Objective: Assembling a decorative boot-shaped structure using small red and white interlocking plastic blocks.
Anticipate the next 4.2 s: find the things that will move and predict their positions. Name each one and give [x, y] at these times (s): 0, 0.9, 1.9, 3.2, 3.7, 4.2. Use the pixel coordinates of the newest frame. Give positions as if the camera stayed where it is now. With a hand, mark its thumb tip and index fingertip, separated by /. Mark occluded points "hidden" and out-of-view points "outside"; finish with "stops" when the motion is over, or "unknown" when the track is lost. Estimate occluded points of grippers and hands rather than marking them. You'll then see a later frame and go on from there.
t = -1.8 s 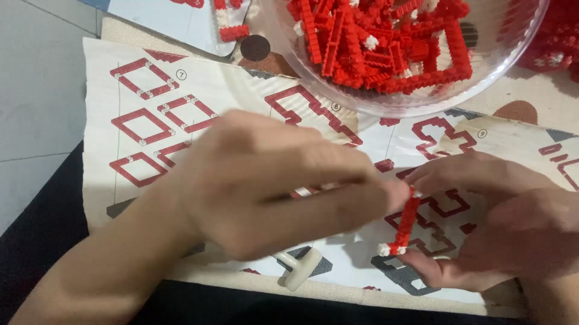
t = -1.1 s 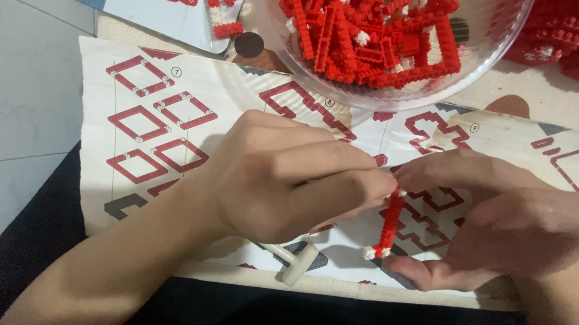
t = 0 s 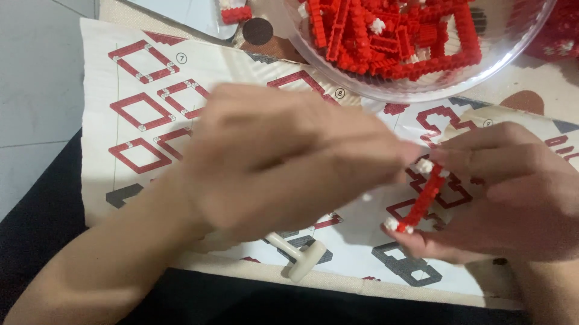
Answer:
red and white block strip assembly: [422, 200] [518, 185] [488, 125] [472, 129] [468, 127] outside
left hand: [380, 161]/[370, 196] [320, 7]/[330, 27] [322, 22]/[341, 39] outside/[375, 21] [366, 8]/[371, 39] outside
right hand: [392, 222]/[412, 173] [487, 267]/[539, 122] [521, 110]/[534, 85] [486, 121]/[505, 105] [486, 116]/[503, 99] [563, 192]/outside

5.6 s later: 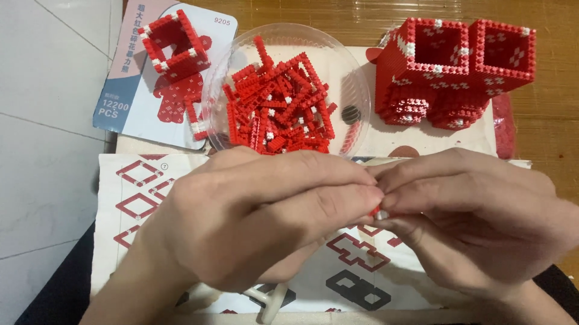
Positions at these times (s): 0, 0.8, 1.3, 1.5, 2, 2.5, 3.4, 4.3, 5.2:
red and white block strip assembly: [380, 213] [410, 203] [414, 190] [415, 193] [406, 188] [404, 185] [373, 162] [370, 166] [359, 191]
small red block: [375, 210] [386, 205] [389, 181] [392, 180] [392, 181] [392, 176] [363, 146] hidden [349, 154]
left hand: [357, 200]/[370, 189] [383, 210]/[390, 194] [390, 197]/[392, 167] [389, 197]/[391, 167] [385, 187]/[395, 167] [385, 184]/[394, 166] [378, 152]/[371, 152] [339, 148]/[338, 149] [232, 151]/[248, 158]
right hand: [377, 210]/[386, 199] [394, 236]/[427, 192] [391, 225]/[422, 183] [396, 209]/[426, 182] [393, 193]/[409, 182] [395, 188]/[403, 175] [369, 181]/[403, 141] [344, 196]/[370, 113] [324, 206]/[379, 142]

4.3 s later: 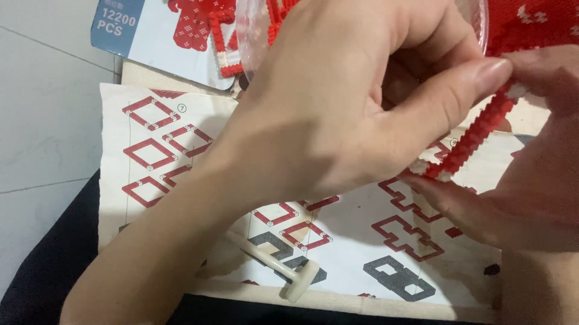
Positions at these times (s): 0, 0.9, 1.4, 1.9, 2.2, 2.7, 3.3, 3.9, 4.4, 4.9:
red and white block strip assembly: [473, 135] [444, 168] [451, 172] [471, 178] [538, 149] [477, 135] [493, 143] [493, 128] [527, 54] outside
small red block: hidden [438, 114] [450, 117] [482, 117] [565, 75] [484, 103] [508, 111] hidden hidden hidden
short red block strip: hidden hidden hidden hidden hidden [461, 95] [531, 113] [528, 101] hidden hidden
left hand: [431, 104]/[426, 106] [270, 95]/[294, 105] [289, 67]/[302, 78] [249, 73]/[277, 83] [312, 82]/[335, 93] [433, 90]/[444, 94] [511, 111]/[560, 82] [507, 97]/[553, 77] [507, 57]/[543, 49] outside
right hand: [410, 170]/[502, 51] [380, 180]/[506, 101] [391, 200]/[455, 106] [421, 203]/[485, 157] [544, 112]/[558, 109] [496, 117]/[527, 93] [487, 126]/[527, 105] [478, 108]/[517, 88] [483, 85]/[524, 64] outside

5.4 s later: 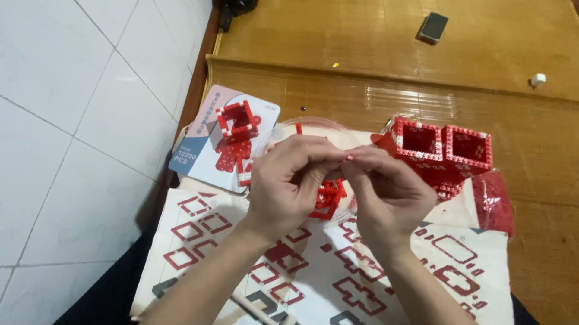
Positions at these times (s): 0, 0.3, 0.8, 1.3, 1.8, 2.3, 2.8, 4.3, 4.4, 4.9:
red and white block strip assembly: [349, 158] [367, 188] [368, 201] [360, 188] [372, 180] [367, 189] [355, 235] [369, 224] [371, 221] [372, 197]
short red block strip: hidden [360, 187] [362, 194] [360, 181] [351, 177] [355, 175] [349, 206] [368, 189] [368, 187] [377, 167]
left hand: [333, 156]/[342, 152] [353, 184]/[356, 179] [351, 187]/[357, 186] [343, 173]/[355, 172] [351, 184]/[347, 168] [354, 179]/[352, 165] [345, 204]/[340, 195] [289, 167]/[303, 176] [281, 183]/[286, 200] [286, 181]/[298, 189]
right hand: [349, 164]/[356, 154] [377, 192]/[382, 177] [381, 200]/[388, 185] [367, 183]/[369, 175] [364, 187]/[394, 151] [368, 183]/[400, 157] [364, 241]/[358, 221] [375, 236]/[362, 201] [373, 242]/[364, 202] [374, 187]/[377, 179]

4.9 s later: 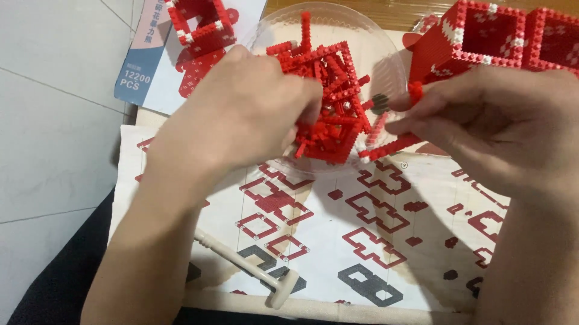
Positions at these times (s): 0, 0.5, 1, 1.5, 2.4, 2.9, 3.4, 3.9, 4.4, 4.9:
red and white block strip assembly: [403, 140] [366, 113] [364, 104] [386, 110] [402, 95] [402, 99] [394, 101] [385, 122] [398, 149] [394, 167]
short red block strip: [415, 93] [363, 109] [373, 77] [396, 72] [428, 56] [420, 63] [405, 71] [387, 109] [400, 105] hidden
left hand: [277, 118]/[294, 129] [356, 101]/[361, 98] [301, 90]/[320, 101] [275, 96]/[296, 115] [274, 116]/[297, 133] [272, 111]/[287, 117] [312, 84]/[340, 81] [375, 104]/[375, 93] [357, 97]/[368, 91] [362, 91]/[390, 96]
right hand: [406, 125]/[412, 112] [365, 110]/[353, 112] [352, 102]/[359, 91] [349, 117]/[374, 82] [414, 66]/[426, 39] [400, 76]/[418, 51] [391, 87]/[405, 61] [381, 138]/[391, 101] [403, 119]/[409, 96] [397, 115]/[398, 100]

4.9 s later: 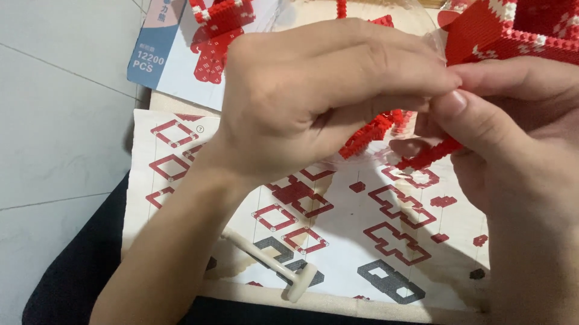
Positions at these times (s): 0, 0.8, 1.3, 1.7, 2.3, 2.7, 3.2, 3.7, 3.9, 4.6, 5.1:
red and white block strip assembly: [434, 151] [429, 148] [456, 123] [468, 123] [442, 98] [433, 96] [438, 83] [443, 121] [448, 128] [422, 165] [407, 188]
short red block strip: hidden hidden [451, 106] [445, 107] [436, 96] [433, 96] [407, 49] [412, 76] [408, 85] [406, 119] [412, 143]
small white block: hidden hidden hidden [442, 106] [429, 96] [422, 90] [381, 38] [391, 62] [389, 76] [392, 109] [405, 120]
left hand: [410, 60]/[444, 65] [421, 83]/[439, 64] [420, 80]/[447, 72] [435, 123]/[444, 82] [426, 108]/[429, 79] [422, 96]/[419, 72] [396, 54]/[376, 31] [398, 72]/[383, 58] [395, 89]/[381, 68] [399, 121]/[390, 97] [413, 142]/[385, 106]
right hand: [437, 94]/[437, 77] [409, 97]/[415, 86] [438, 123]/[438, 76] [432, 127]/[467, 84] [428, 96]/[461, 86] [427, 88]/[453, 90] [406, 138]/[471, 38] [384, 207]/[491, 68] [395, 235]/[492, 79] [388, 226]/[435, 90] [391, 228]/[415, 92]

